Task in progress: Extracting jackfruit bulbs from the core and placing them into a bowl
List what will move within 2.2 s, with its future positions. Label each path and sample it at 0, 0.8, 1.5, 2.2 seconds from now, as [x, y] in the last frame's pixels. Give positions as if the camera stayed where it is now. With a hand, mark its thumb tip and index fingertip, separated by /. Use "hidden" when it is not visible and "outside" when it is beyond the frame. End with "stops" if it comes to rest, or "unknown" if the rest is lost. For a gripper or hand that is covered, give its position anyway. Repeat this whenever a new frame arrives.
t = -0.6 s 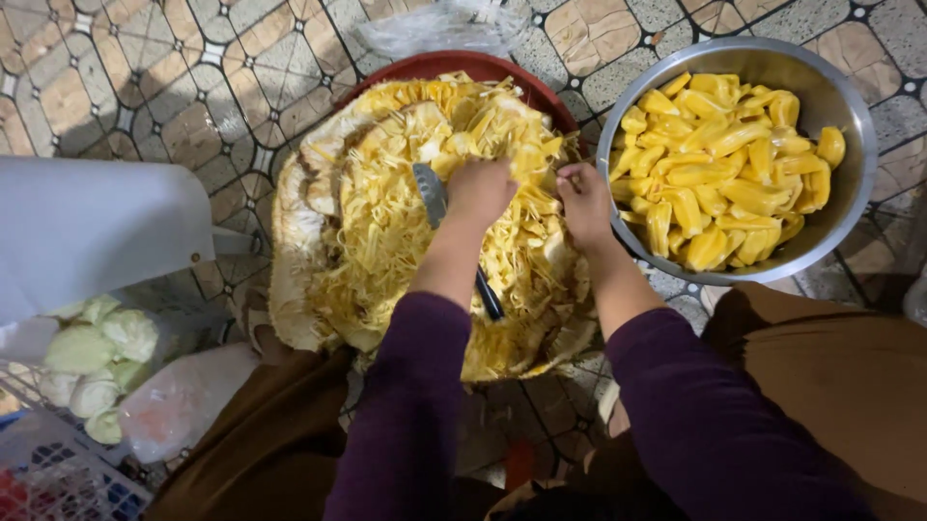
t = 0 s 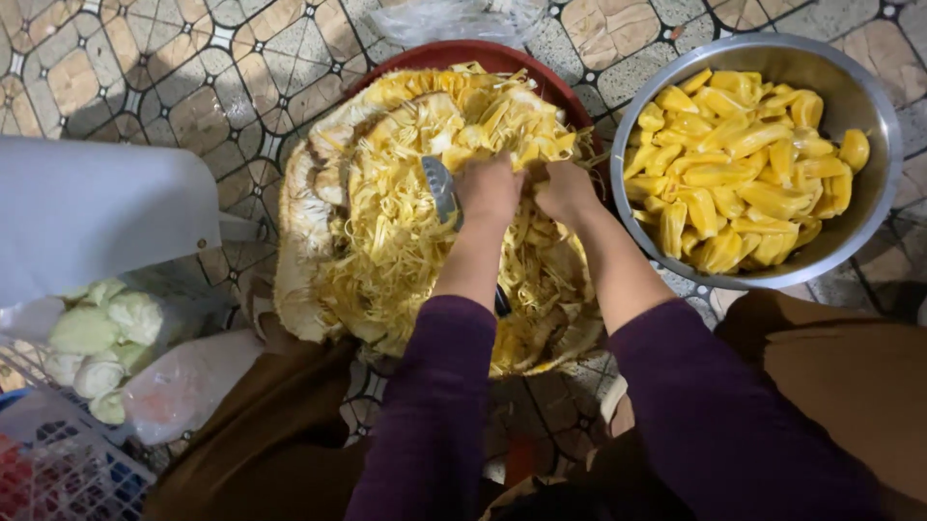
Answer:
yellow jackfruit bulb: [535, 177] [528, 176] [484, 223] [457, 238]
left hand: [523, 173]/[507, 165] [506, 152]/[489, 131] [437, 214]/[471, 185] [484, 261]/[430, 201]
right hand: [541, 191]/[541, 176] [521, 196]/[521, 155] [474, 167]/[476, 175] [460, 191]/[456, 191]

